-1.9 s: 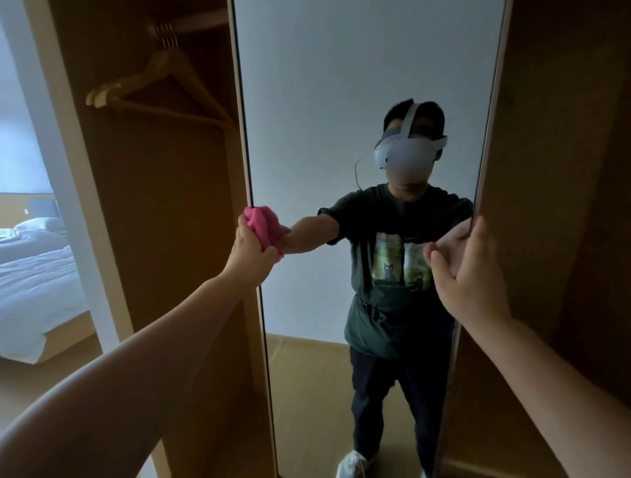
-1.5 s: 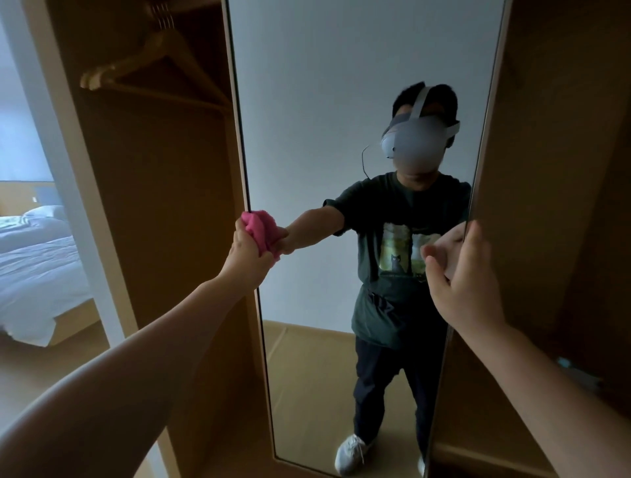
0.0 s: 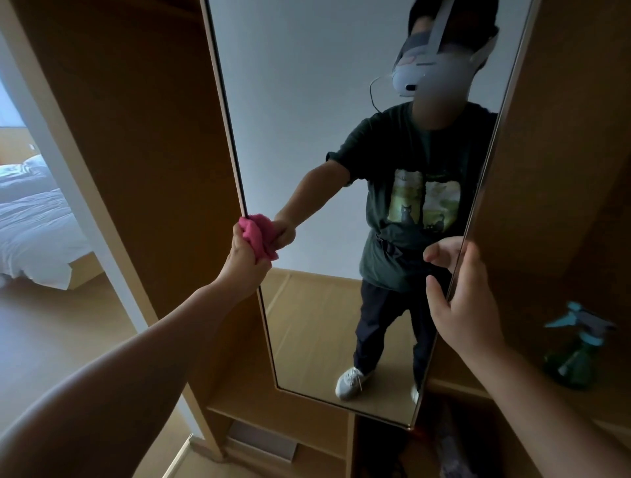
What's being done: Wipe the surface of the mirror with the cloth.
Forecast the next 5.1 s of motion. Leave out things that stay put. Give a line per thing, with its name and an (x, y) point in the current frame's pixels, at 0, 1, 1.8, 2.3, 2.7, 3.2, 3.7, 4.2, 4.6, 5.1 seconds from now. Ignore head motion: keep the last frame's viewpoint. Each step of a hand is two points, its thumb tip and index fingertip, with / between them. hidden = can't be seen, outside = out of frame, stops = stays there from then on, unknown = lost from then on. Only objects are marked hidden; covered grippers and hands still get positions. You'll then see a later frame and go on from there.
pink cleaning cloth: (252, 237) (262, 291) (266, 318) (269, 340) (271, 351) (274, 366) (265, 391) (278, 400) (304, 395) (337, 408)
framed full-length mirror: (357, 148) (357, 177) (356, 198) (354, 216) (354, 223) (353, 237) (350, 238) (343, 244) (345, 261) (348, 268)
left hand: (263, 263)/(247, 218) (267, 316)/(261, 275) (270, 325)/(262, 303) (279, 354)/(264, 327) (274, 357)/(266, 337) (277, 378)/(268, 353) (271, 390)/(267, 371) (287, 418)/(276, 399) (322, 408)/(301, 391) (354, 424)/(336, 405)
right hand: (428, 278)/(451, 249) (420, 343)/(444, 313) (414, 382)/(430, 356) (411, 404)/(423, 379) (412, 416)/(422, 391) (411, 423)/(418, 395) (423, 413)/(426, 382) (416, 424)/(417, 397) (415, 421)/(412, 416) (421, 420)/(414, 407)

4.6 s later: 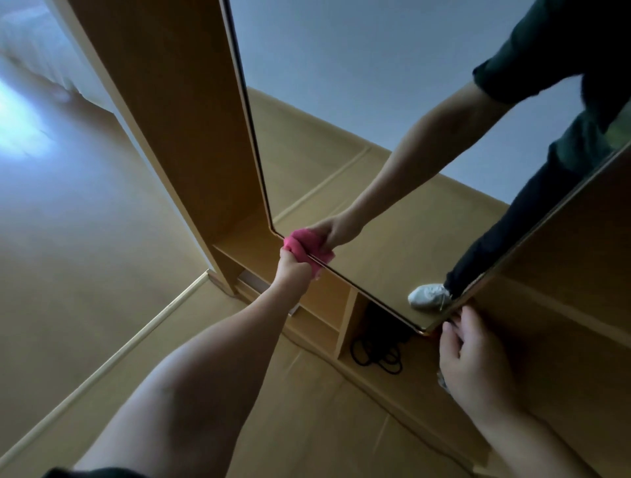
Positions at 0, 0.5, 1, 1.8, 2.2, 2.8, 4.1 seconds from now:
pink cleaning cloth: (299, 252) (336, 279) (361, 298) (399, 330) (379, 334) hidden hidden
framed full-length mirror: (412, 49) (413, 68) (403, 76) (395, 77) outside hidden hidden
left hand: (317, 273)/(297, 248) (352, 301)/(337, 276) (370, 322)/(344, 283) (403, 357)/(401, 324) (380, 352)/(381, 310) unknown
right hand: (441, 324)/(439, 316) (450, 326)/(446, 307) (457, 337)/(453, 294) (461, 339)/(456, 287) (469, 368)/(444, 326) unknown

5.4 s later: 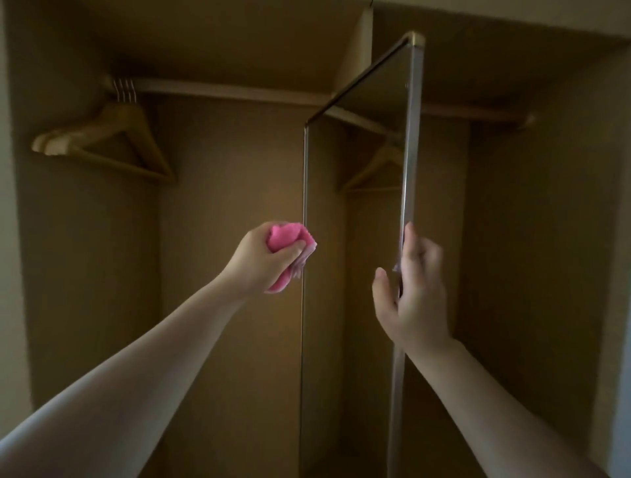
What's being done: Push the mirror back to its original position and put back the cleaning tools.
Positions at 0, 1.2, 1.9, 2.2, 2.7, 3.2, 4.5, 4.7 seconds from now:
pink cleaning cloth: (289, 252) (253, 269) (255, 268) (254, 276) (310, 316) (479, 366) (460, 368) (450, 372)
framed full-length mirror: (353, 291) (330, 290) (325, 287) (325, 289) (327, 279) stops
green spray bottle: (494, 434) (494, 434) (494, 434) (494, 434) (494, 434) (494, 434) (498, 419) (496, 418)
left hand: (303, 245)/(310, 242) (265, 262)/(264, 259) (271, 260)/(270, 259) (272, 269)/(269, 267) (324, 310)/(319, 300) (497, 360)/(489, 344) (469, 366)/(466, 361) (467, 372)/(451, 366)
right hand: (377, 264)/(403, 224) (321, 264)/(346, 220) (318, 261)/(338, 220) (319, 263)/(338, 221) (364, 306)/(366, 281) (534, 364)/(520, 342) (490, 400)/(485, 385) (484, 402)/(489, 398)

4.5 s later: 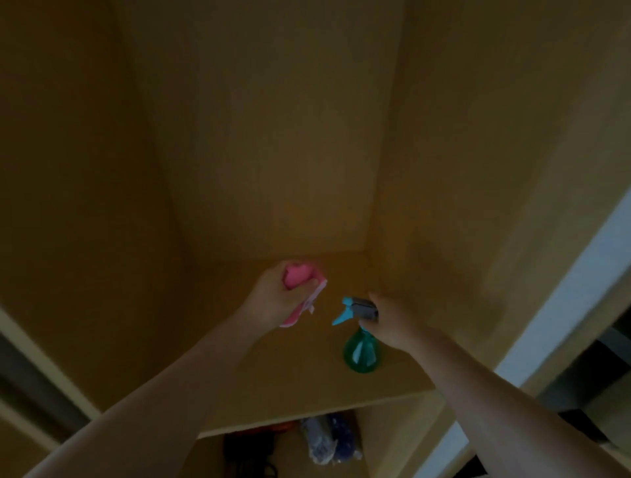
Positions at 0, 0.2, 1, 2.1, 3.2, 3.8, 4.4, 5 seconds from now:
pink cleaning cloth: (303, 288) (283, 294) outside hidden outside outside outside outside
green spray bottle: (362, 338) (361, 336) (264, 424) outside outside outside outside outside
left hand: (318, 284)/(315, 277) (308, 295)/(292, 284) outside/(69, 453) unknown
right hand: (358, 316)/(365, 293) (353, 316)/(361, 311) (247, 403)/(251, 396) unknown

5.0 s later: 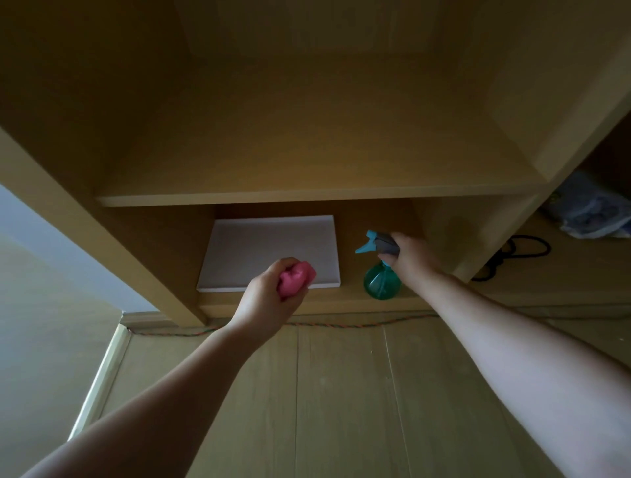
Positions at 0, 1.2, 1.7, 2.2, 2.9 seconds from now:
pink cleaning cloth: (296, 279) (295, 280) (275, 287) (266, 283) (274, 257)
green spray bottle: (383, 269) (387, 253) stops
left hand: (307, 289)/(302, 265) (308, 288)/(299, 265) (285, 272)/(266, 270) (246, 290)/(255, 266) (241, 249)/(246, 240)
right hand: (379, 254)/(384, 243) (381, 296)/(379, 265) (275, 324)/(266, 302) (278, 289)/(274, 282) (303, 252)/(298, 243)

